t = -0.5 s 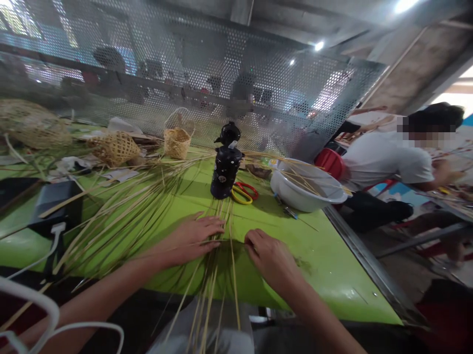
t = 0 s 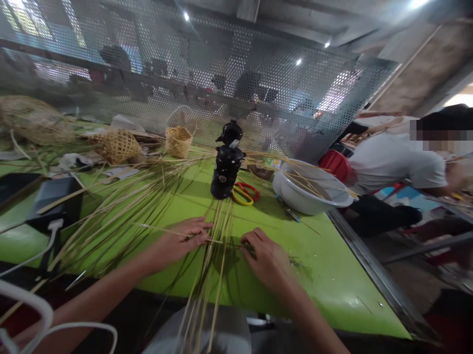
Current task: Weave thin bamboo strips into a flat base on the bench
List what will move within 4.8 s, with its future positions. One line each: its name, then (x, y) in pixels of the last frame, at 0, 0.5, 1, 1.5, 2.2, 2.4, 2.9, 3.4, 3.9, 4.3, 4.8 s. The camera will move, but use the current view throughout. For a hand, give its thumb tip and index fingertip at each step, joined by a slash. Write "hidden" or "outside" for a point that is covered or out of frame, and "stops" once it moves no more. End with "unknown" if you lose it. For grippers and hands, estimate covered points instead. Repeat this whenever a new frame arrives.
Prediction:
bunch of long bamboo strips: (217, 246) (217, 244) (215, 253) (215, 255) (216, 251) (216, 251) (218, 250) (218, 249) (218, 250) (218, 253) (216, 255)
single thin bamboo strip: (211, 240) (221, 241) (222, 246) stops
left hand: (207, 235)/(210, 241) (211, 229)/(207, 244) (205, 274)/(212, 253) (202, 282)/(212, 268) (207, 274)/(218, 258) (208, 273)/(218, 258) (214, 270)/(218, 252) (217, 265)/(220, 248) (212, 261)/(219, 250) (207, 273)/(219, 260) (204, 295)/(218, 266)
right hand: (245, 247)/(242, 245) (228, 244)/(220, 242) (223, 244)/(221, 246) (224, 243)/(221, 246) stops

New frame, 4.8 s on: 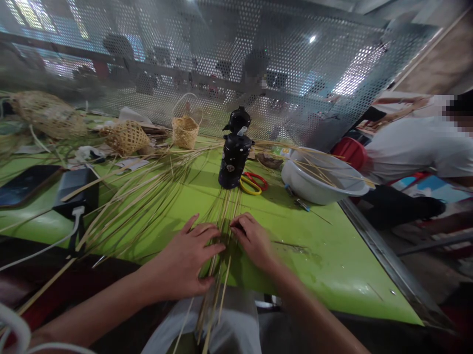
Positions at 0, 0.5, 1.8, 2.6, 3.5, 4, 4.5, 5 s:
bunch of long bamboo strips: (225, 241) (226, 235) (222, 235) (223, 231) (224, 227) (228, 221) (223, 220) (224, 219)
single thin bamboo strip: (231, 235) (231, 231) (221, 228) (224, 224) (232, 226) hidden hidden hidden
left hand: (215, 276)/(227, 250) (218, 271)/(228, 249) (211, 228)/(222, 225) (213, 227)/(222, 220) (202, 206)/(212, 190) (225, 183)/(217, 168) (228, 180)/(219, 159) (238, 175)/(227, 162)
right hand: (233, 227)/(231, 230) (233, 228)/(231, 230) (236, 231)/(228, 233) (238, 232)/(224, 228) (234, 232)/(222, 225) (241, 221)/(229, 213) (236, 206)/(235, 193) (232, 209)/(234, 193)

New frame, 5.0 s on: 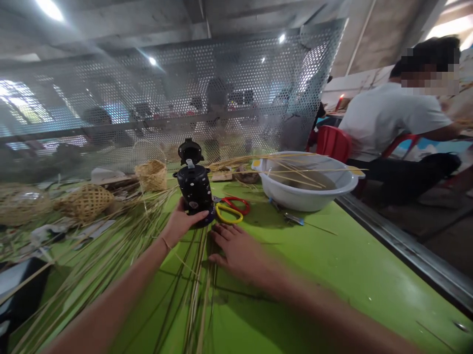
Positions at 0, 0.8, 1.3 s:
black flip-top water bottle: (196, 193) (184, 186) (191, 192)
left hand: (209, 211)/(196, 198) (199, 201)/(189, 193) (205, 207)/(194, 195)

